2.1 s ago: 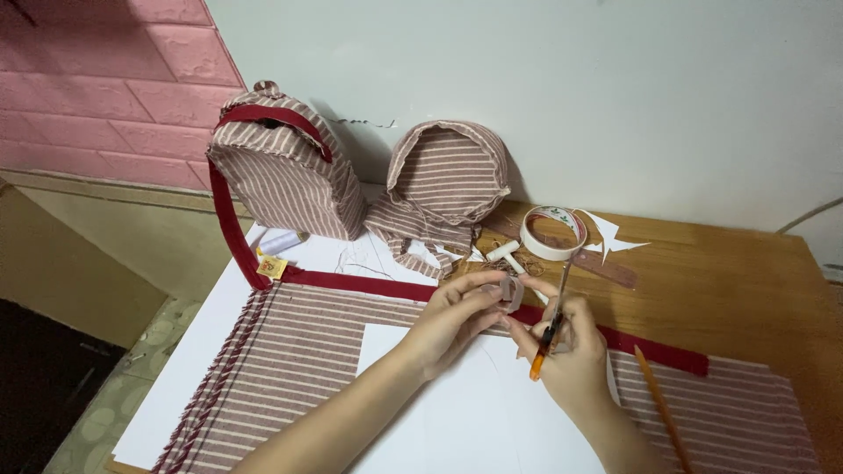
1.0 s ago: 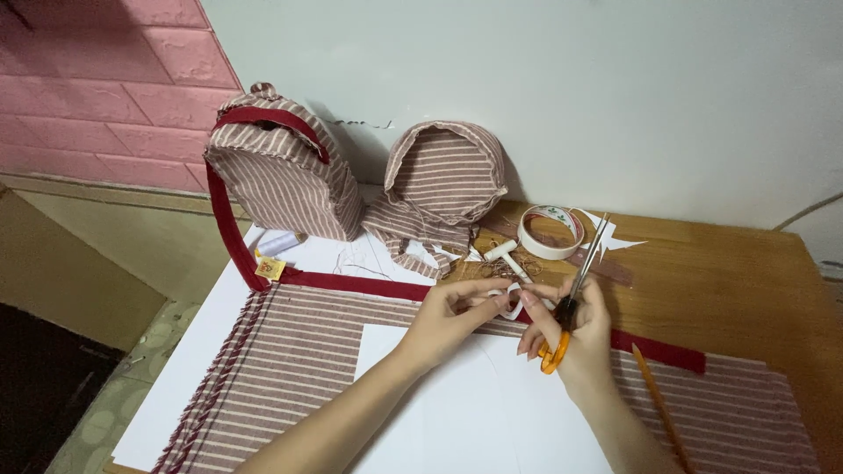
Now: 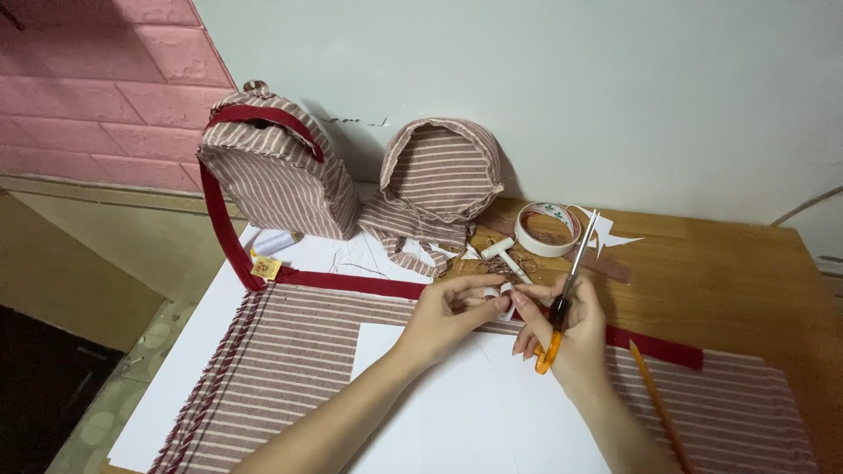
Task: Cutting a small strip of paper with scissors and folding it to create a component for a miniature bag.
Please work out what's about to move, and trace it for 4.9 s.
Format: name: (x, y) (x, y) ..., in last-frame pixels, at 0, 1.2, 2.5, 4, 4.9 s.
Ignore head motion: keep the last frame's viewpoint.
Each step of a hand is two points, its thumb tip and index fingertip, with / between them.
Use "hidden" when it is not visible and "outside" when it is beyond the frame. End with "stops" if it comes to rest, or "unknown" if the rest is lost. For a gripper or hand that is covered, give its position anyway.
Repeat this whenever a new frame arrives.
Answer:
orange-handled scissors: (562, 299) (562, 300) (561, 300) (551, 319) (565, 321)
small folded white paper strip: (501, 299) (503, 299) (502, 299) (518, 300) (465, 247)
left hand: (505, 305)/(508, 280) (502, 305)/(507, 280) (503, 303)/(506, 282) (499, 294)/(513, 282) (451, 254)/(457, 250)
right hand: (520, 298)/(550, 297) (519, 298)/(553, 299) (520, 297)/(552, 300) (509, 315)/(547, 319) (531, 361)/(549, 297)

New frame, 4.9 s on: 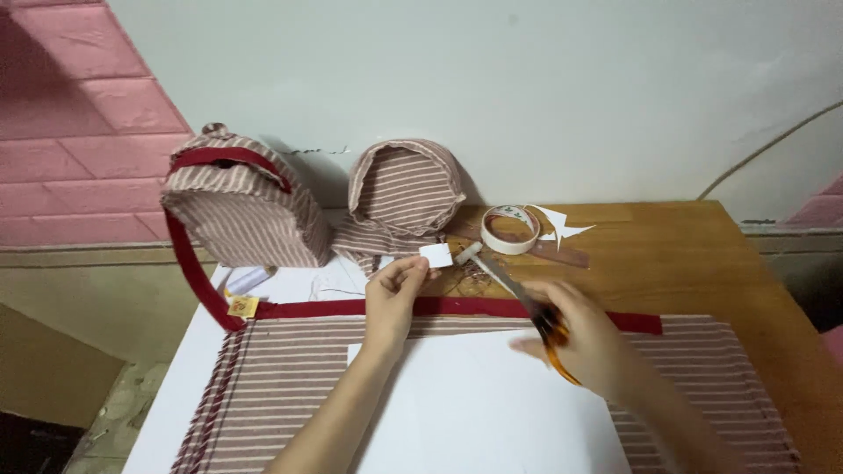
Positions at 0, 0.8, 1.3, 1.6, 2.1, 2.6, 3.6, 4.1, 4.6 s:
orange-handled scissors: (533, 308) (506, 394) (498, 402) stops
small folded white paper strip: (436, 255) (436, 259) (451, 278) (460, 288) (464, 284) (453, 284) stops
left hand: (424, 264)/(429, 259) (423, 265)/(428, 259) (440, 282)/(441, 271) (447, 288)/(450, 277) (463, 310)/(455, 268) (460, 291)/(451, 267) (458, 290)/(441, 257) (461, 299)/(444, 259) (457, 293)/(441, 258)
right hand: (510, 347)/(516, 289) (542, 398)/(510, 406) (465, 295)/(471, 266) (474, 300)/(473, 283) (482, 291)/(475, 279) (466, 305)/(469, 273) (456, 312)/(470, 267) stops

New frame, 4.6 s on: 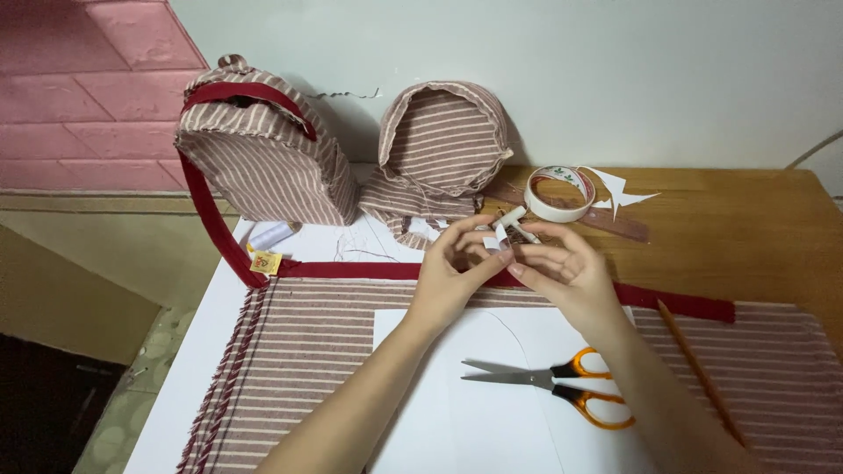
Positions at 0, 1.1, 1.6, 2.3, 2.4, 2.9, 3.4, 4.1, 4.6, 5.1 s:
small folded white paper strip: (502, 241) (500, 245) (508, 254) (514, 249) (513, 249) (518, 247) (517, 240) (517, 239) (515, 243) (508, 248)
left hand: (510, 257)/(492, 217) (514, 257)/(502, 231) (518, 257)/(509, 223) (514, 255)/(502, 218) (513, 251)/(507, 224) (503, 251)/(504, 231) (493, 251)/(505, 222) (500, 248)/(501, 216) (516, 260)/(508, 223) (519, 262)/(512, 229)
right hand: (503, 275)/(522, 222) (511, 274)/(521, 234) (508, 273)/(517, 236) (520, 262)/(524, 235) (521, 262)/(521, 236) (535, 250)/(528, 241) (546, 243)/(531, 213) (535, 252)/(533, 214) (535, 252)/(526, 218) (526, 261)/(516, 237)

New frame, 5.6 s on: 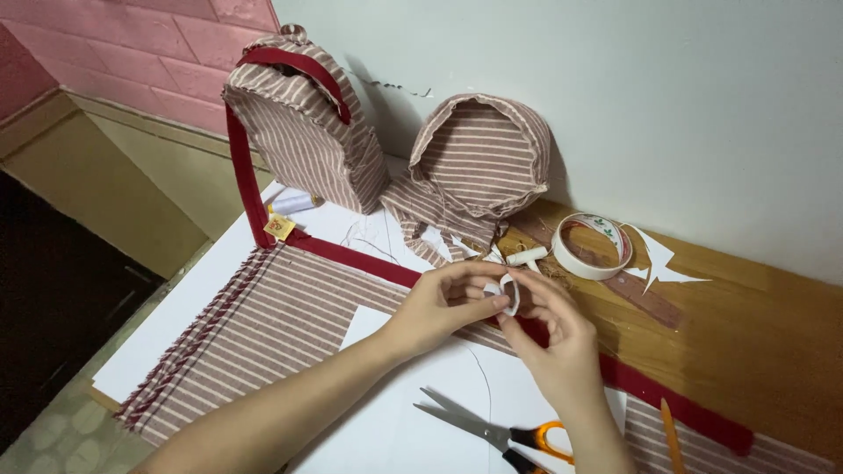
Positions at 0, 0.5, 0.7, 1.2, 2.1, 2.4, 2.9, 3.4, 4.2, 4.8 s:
small folded white paper strip: (503, 294) (507, 291) (498, 284) (498, 283) (496, 295) (498, 297) (490, 277) stops
left hand: (504, 305)/(513, 273) (502, 302)/(507, 266) (492, 295)/(499, 260) (503, 299)/(509, 266) (490, 300)/(498, 269) (489, 302)/(498, 270) (485, 287)/(490, 257) (496, 297)/(494, 266) stops
right hand: (502, 323)/(511, 272) (508, 314)/(506, 268) (501, 313)/(506, 268) (500, 322)/(512, 273) (494, 323)/(502, 278) (497, 324)/(499, 286) (502, 316)/(511, 284) (504, 316)/(506, 289) stops

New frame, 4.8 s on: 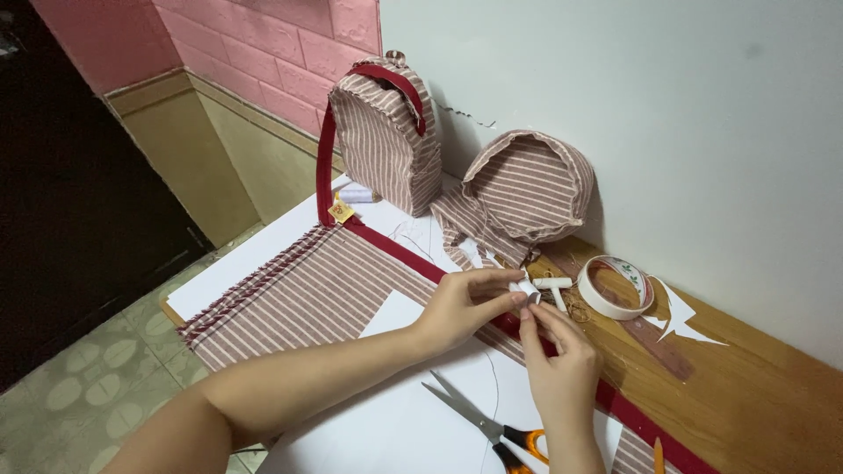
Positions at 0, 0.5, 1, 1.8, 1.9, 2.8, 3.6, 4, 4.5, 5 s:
small folded white paper strip: (524, 291) (526, 295) (546, 301) (545, 300) (544, 301) (519, 295) (511, 298) (512, 290) (509, 294) (507, 301)
left hand: (521, 301)/(526, 275) (523, 308)/(530, 281) (528, 319)/(553, 292) (527, 321)/(550, 294) (527, 312)/(548, 283) (520, 300)/(531, 287) (510, 283)/(528, 278) (503, 274)/(527, 268) (502, 274)/(528, 270) (503, 276)/(527, 277)
right hand: (522, 322)/(528, 306) (525, 324)/(530, 309) (552, 317)/(555, 303) (550, 318)/(555, 301) (551, 316)/(553, 301) (527, 319)/(530, 304) (516, 322)/(522, 302) (522, 317)/(535, 293) (515, 325)/(522, 292) (503, 334)/(522, 284)

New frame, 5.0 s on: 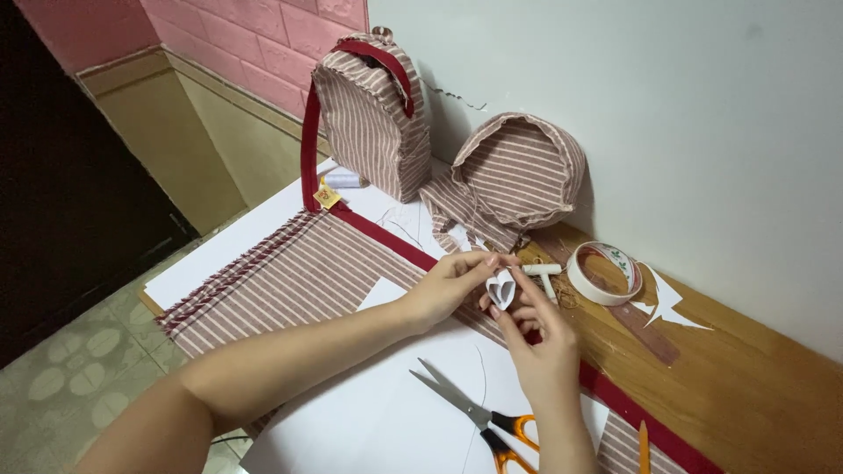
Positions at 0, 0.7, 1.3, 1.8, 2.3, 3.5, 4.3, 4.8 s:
small folded white paper strip: (501, 288) (515, 283) (513, 282) (519, 287) (516, 286) (514, 290) (508, 284) (509, 283)
left hand: (497, 263)/(521, 264) (514, 303)/(521, 270) (510, 299)/(519, 262) (505, 283)/(516, 260) (511, 291)/(516, 268) (518, 305)/(520, 272) (508, 291)/(513, 268) (509, 289)/(512, 261)
right hand: (497, 322)/(516, 271) (507, 317)/(522, 274) (508, 313)/(527, 270) (511, 312)/(530, 271) (510, 310)/(528, 269) (507, 313)/(527, 266) (500, 314)/(531, 264) (504, 313)/(522, 269)

